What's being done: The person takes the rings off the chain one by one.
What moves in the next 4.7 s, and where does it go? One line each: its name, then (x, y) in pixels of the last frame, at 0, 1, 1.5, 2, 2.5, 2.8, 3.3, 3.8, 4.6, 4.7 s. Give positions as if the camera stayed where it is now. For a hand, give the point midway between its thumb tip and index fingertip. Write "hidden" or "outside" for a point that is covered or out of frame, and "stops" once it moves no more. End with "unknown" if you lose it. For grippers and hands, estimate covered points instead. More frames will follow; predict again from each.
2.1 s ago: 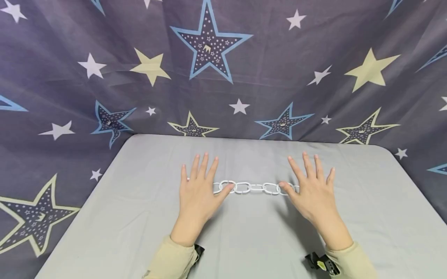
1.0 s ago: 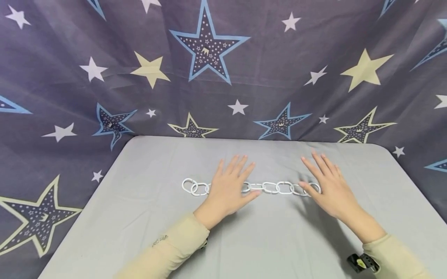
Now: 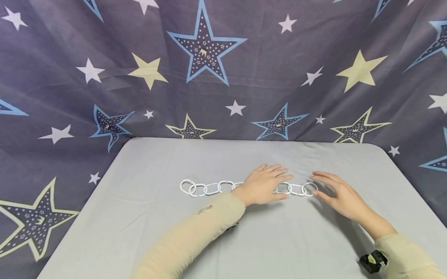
white plastic ring chain: (228, 187) (240, 187) (240, 187) (239, 188) (240, 188) (240, 188) (240, 188) (239, 188) (235, 187) (235, 187)
white plastic ring: (309, 189) (309, 189) (311, 191) (312, 189) (311, 188) (308, 190) (307, 192) (310, 189) (321, 170) (322, 168)
right hand: (306, 185) (306, 184) (307, 184) (310, 181) (308, 180) (305, 181) (302, 182) (305, 180) (320, 162) (321, 161)

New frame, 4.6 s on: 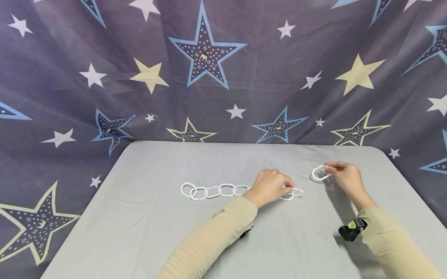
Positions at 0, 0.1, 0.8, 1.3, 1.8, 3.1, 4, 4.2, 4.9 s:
white plastic ring chain: (236, 190) (236, 190) (236, 190) (236, 190) (236, 190) (232, 190) (229, 189) (227, 189) (225, 189)
white plastic ring: (297, 191) (297, 191) (297, 192) (298, 191) (298, 191) (296, 192) (297, 192) (295, 191) (287, 189)
left hand: (289, 188) (289, 188) (289, 189) (289, 189) (288, 189) (280, 184) stops
right hand: (320, 164) (321, 163) (320, 166) (321, 166) (312, 174) (296, 191) (295, 188) (292, 186) (283, 181)

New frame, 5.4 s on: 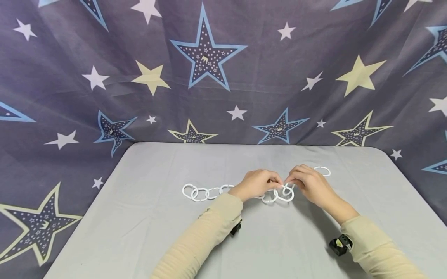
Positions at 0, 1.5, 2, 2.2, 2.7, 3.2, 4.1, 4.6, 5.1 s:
white plastic ring chain: (226, 189) (224, 189) (224, 189) (224, 189) (224, 189) (225, 189) (212, 190) stops
white plastic ring: (288, 189) (323, 184) stops
left hand: (277, 186) (276, 186) (275, 186) (275, 186) (276, 186) (276, 186) (269, 188) (266, 188) (264, 184)
right hand: (285, 181) (324, 179) (325, 180) (325, 177) (309, 177) (286, 185) (282, 188) (283, 188) (277, 195)

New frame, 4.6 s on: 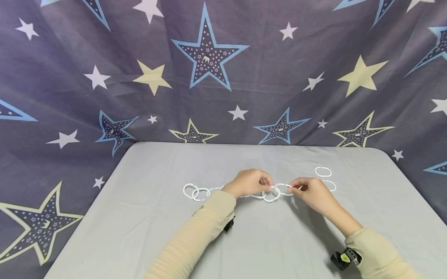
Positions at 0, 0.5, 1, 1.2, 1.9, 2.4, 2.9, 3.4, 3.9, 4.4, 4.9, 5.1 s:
white plastic ring: (284, 189) (278, 193) (276, 192) (277, 191) (278, 190) (278, 189) (281, 188) (293, 176) (300, 171) stops
white plastic ring: (271, 194) (271, 190) (272, 185) stops
left hand: (267, 188) (265, 184) (264, 179) stops
right hand: (284, 188) (278, 195) (276, 195) (276, 194) (276, 192) (275, 191) (281, 190) (293, 172) (299, 167) (299, 167) (285, 171) (281, 175)

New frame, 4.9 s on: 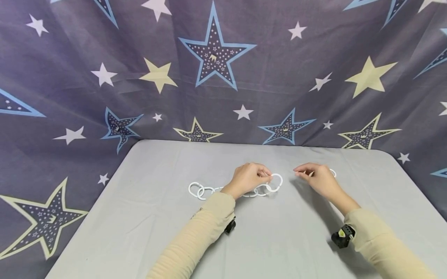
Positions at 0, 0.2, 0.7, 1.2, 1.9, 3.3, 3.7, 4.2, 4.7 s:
white plastic ring chain: (214, 191) (214, 191) (214, 191) (208, 190) stops
white plastic ring: (275, 182) (275, 183) (278, 186) (277, 185) (274, 183) (258, 181) (257, 181) (256, 178) (282, 178)
white plastic ring: (262, 191) (262, 191) (262, 191) (262, 191) (259, 191) (252, 190) stops
left hand: (267, 176) (268, 177) (271, 179) (264, 181) (261, 186) (245, 187) stops
right hand: (290, 172) (285, 175) (277, 179) (277, 179) (275, 180) (260, 178) (259, 177) (258, 174) (284, 175)

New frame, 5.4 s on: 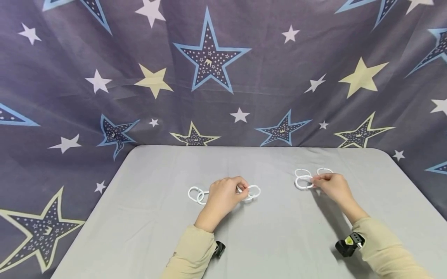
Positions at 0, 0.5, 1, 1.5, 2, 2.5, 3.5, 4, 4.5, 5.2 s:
white plastic ring: (253, 191) (251, 189) (252, 189) (252, 189) (252, 188) (251, 188) (251, 183) (253, 181) (251, 182) (252, 185)
left hand: (243, 188) (241, 186) (243, 186) (241, 186) (241, 185) (241, 184) (237, 196) (237, 194) (236, 188) (238, 187)
right hand: (307, 180) (308, 183) (304, 182) (273, 184) (254, 186) (253, 186) (253, 183) (254, 183) (253, 181) (251, 180)

